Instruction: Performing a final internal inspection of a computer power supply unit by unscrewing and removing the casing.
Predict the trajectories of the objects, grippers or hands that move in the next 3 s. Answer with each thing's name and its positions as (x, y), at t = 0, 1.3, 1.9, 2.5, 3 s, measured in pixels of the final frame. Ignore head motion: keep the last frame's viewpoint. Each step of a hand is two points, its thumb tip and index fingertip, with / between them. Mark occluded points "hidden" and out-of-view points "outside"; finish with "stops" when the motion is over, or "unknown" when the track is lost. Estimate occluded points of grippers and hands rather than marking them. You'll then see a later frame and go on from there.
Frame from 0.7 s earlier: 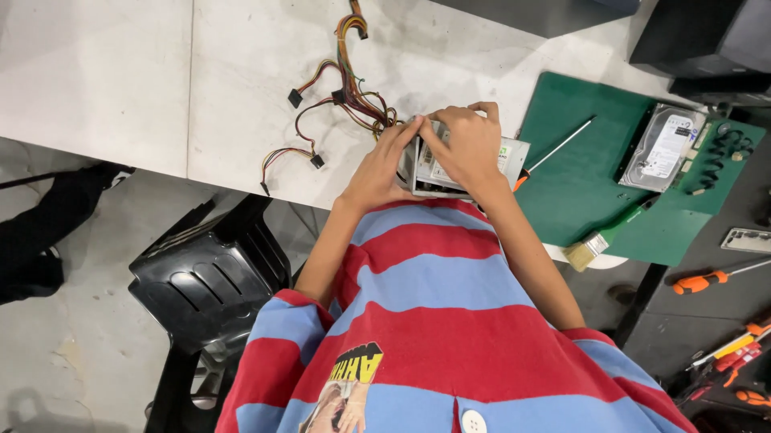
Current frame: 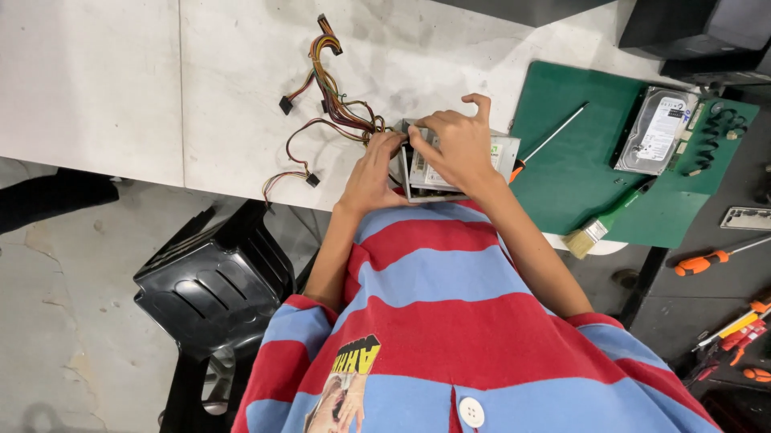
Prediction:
grey metal power supply unit with cables: (458, 162) (459, 171) (457, 181) (462, 173) (460, 162)
left hand: (428, 206)/(405, 138) (423, 202)/(412, 141) (426, 208)/(424, 146) (437, 212)/(426, 144) (440, 196)/(417, 143)
right hand: (408, 127)/(419, 130) (427, 134)/(426, 138) (423, 150)/(422, 141) (415, 227)/(431, 135) (430, 216)/(432, 132)

